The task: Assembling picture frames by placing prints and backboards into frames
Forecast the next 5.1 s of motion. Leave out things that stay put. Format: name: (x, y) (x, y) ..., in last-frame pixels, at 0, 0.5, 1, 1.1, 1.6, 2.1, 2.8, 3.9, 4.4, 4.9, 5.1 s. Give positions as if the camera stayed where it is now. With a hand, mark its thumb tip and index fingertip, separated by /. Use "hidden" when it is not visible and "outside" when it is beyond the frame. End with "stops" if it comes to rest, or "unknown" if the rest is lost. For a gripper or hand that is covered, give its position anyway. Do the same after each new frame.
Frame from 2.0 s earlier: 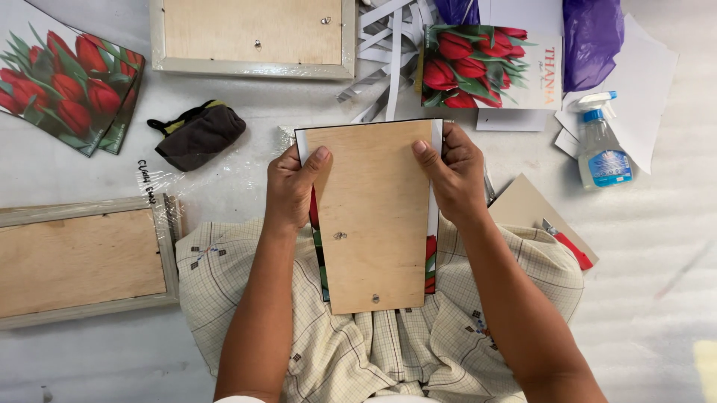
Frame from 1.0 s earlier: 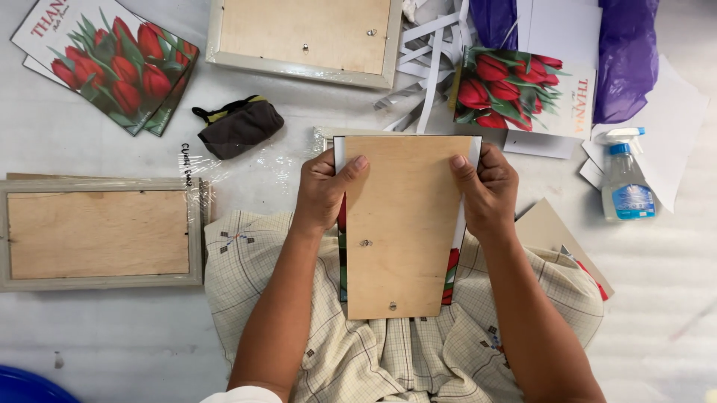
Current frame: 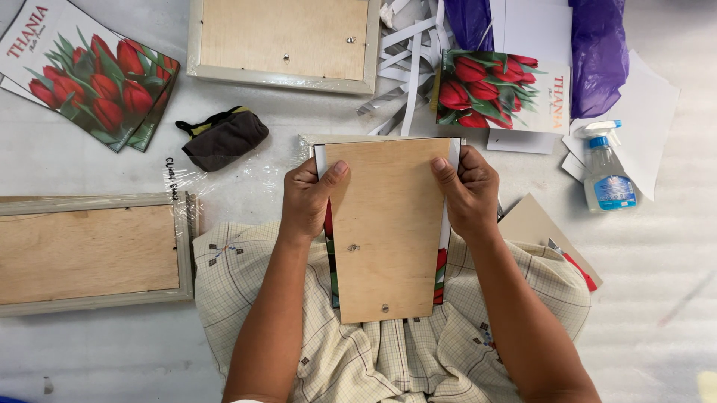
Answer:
plywood backboard with tulip print: (387, 227) (410, 191) (368, 160) (364, 157) (360, 156) (362, 155) (359, 154) (389, 201) stops
left hand: (341, 167)/(340, 173) (372, 226)/(372, 217) (329, 188)/(327, 183) (324, 185)/(320, 182) (321, 184)/(312, 187) (324, 184)/(318, 185) (322, 192)/(318, 190) (335, 187)/(338, 196) (336, 186)/(334, 204) stops
right hand: (438, 156)/(440, 164) (476, 131)/(474, 135) (420, 202)/(418, 179) (419, 205)/(413, 180) (412, 207)/(410, 180) (413, 204)/(412, 178) (410, 208)/(411, 183) (436, 165)/(444, 166) (433, 166)/(440, 164) (435, 161)/(443, 162) (434, 161)/(443, 161)

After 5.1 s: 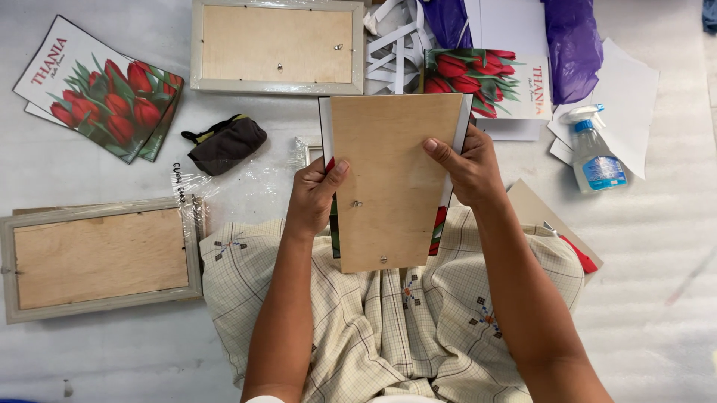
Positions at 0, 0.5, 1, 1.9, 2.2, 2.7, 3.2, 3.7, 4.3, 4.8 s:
plywood backboard with tulip print: (390, 181) (383, 187) (357, 169) (358, 154) (358, 151) (358, 153) (357, 152) (359, 157) (366, 148) (364, 144)
left hand: (343, 166)/(341, 186) (340, 170)/(337, 182) (307, 144)/(308, 158) (309, 142)/(306, 152) (311, 143)/(308, 154) (309, 144)/(308, 154) (305, 143)/(305, 158) (307, 146)/(305, 158) (341, 176)/(332, 155) (336, 175)/(327, 157)
right hand: (427, 139)/(435, 139) (414, 150)/(415, 135) (397, 202)/(395, 166) (396, 198)/(398, 172) (396, 195)/(402, 176) (394, 196)/(402, 180) (395, 196)/(404, 182) (391, 199)/(404, 187) (401, 189)/(414, 175) (403, 180)/(413, 167)

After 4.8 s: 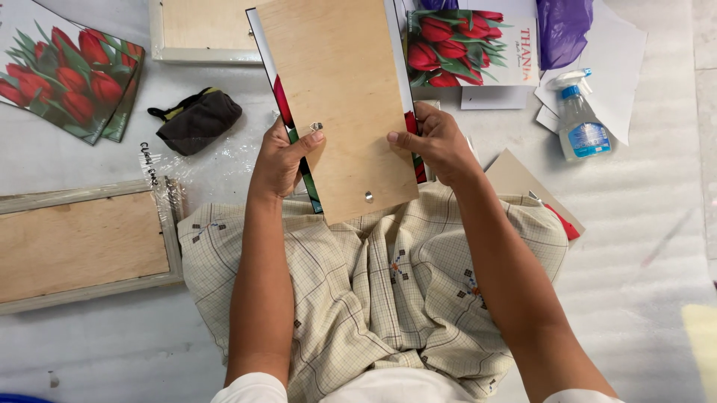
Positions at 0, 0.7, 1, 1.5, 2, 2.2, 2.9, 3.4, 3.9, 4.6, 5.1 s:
plywood backboard with tulip print: (345, 103) (332, 92) (324, 87) (358, 113) (362, 121) (369, 129) (377, 144) (351, 106) (341, 101) (367, 121) (359, 179)
left hand: (319, 137)/(308, 119) (312, 129)/(299, 114) (308, 125)/(294, 112) (327, 145)/(319, 127) (331, 153)/(325, 134) (338, 158)/(334, 141) (343, 170)/(343, 153) (322, 143)/(315, 123) (305, 129)/(310, 119) (322, 145)/(323, 133) (316, 140)/(314, 135)
right hand: (386, 137)/(395, 124) (391, 136)/(397, 123) (393, 136)/(398, 125) (407, 115)/(409, 107) (409, 115)/(414, 95) (414, 106)/(425, 83) (428, 98)/(443, 72) (401, 130)/(405, 103) (390, 126)/(414, 102) (411, 112)/(411, 105) (402, 127)/(403, 133)

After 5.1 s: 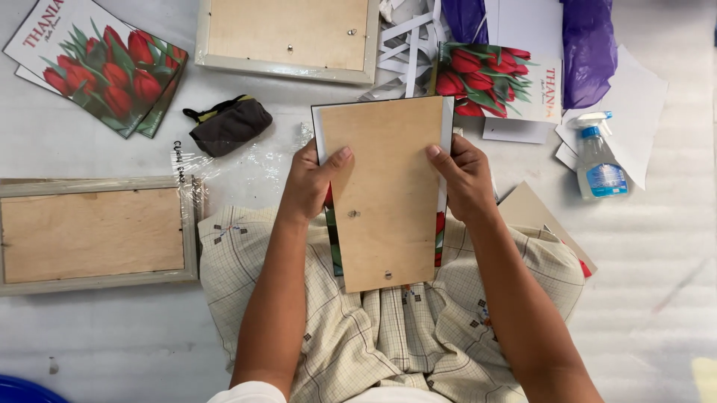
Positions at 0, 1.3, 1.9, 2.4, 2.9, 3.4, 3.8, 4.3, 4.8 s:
plywood backboard with tulip print: (385, 193) (390, 193) (389, 192) (387, 191) (388, 183) (404, 161) (411, 156) stops
left hand: (348, 151)/(347, 146) (352, 161)/(350, 174) (349, 161)/(346, 174) (352, 154)/(348, 171) (342, 147)/(340, 118) (360, 177)/(355, 151) (358, 197)/(365, 188) (356, 196)/(360, 188) (353, 195)/(359, 187)
right hand: (433, 146)/(433, 152) (440, 154)/(442, 163) (439, 153)/(441, 165) (437, 149)/(439, 163) (437, 137)/(439, 152) (458, 126)/(453, 128) (463, 121)/(458, 122) (471, 116)/(467, 125) (470, 117)/(465, 126)

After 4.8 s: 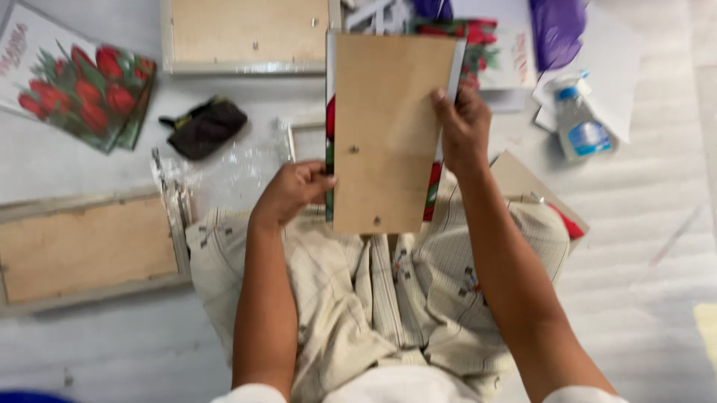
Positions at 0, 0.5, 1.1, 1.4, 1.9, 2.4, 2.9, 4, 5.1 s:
plywood backboard with tulip print: (388, 132) (387, 126) (367, 110) (367, 116) (352, 140) (353, 140) (356, 140) (373, 159) (338, 128)
left hand: (337, 183)/(342, 175) (338, 185)/(342, 166) (330, 168)/(327, 157) (327, 174)/(326, 160) (316, 152)/(321, 147) (316, 153)/(321, 152) (321, 151)/(327, 155) (337, 165)/(342, 167) (303, 133)/(305, 138)
right hand: (438, 90)/(436, 100) (436, 92)/(433, 93) (407, 117)/(413, 112) (405, 121)/(410, 122) (387, 136)/(396, 135) (389, 136)/(397, 134) (394, 135)/(401, 134) (438, 82)/(433, 92) (392, 147)/(395, 129)

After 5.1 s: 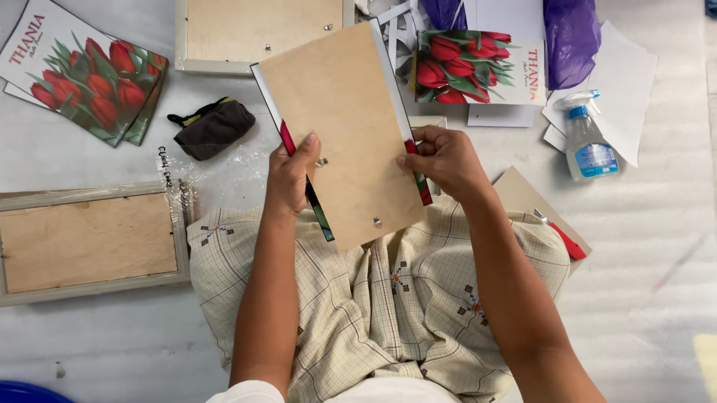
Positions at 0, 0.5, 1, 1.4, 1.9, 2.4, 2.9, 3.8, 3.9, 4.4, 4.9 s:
plywood backboard with tulip print: (347, 138) (337, 134) (335, 131) (353, 142) (362, 142) (378, 118) (378, 109) (385, 108) (385, 107) (381, 106) (372, 112)
left hand: (313, 142)/(314, 146) (309, 141)/(309, 142) (304, 140)/(304, 141) (320, 144)/(320, 145) (331, 146)/(332, 149) (342, 167)/(342, 142) (338, 171)/(326, 129) (334, 154)/(336, 130) (335, 154)/(336, 130) (329, 145)/(334, 136) (327, 140)/(338, 139)
right hand: (401, 160)/(404, 143) (400, 169)/(406, 160) (406, 176)/(414, 168) (404, 161)/(414, 154) (395, 159)/(408, 162) (409, 139)/(419, 142) (407, 137)/(417, 144) (420, 129)/(430, 133) (419, 127)/(429, 132) (411, 130)/(425, 135) (400, 137)/(428, 124)

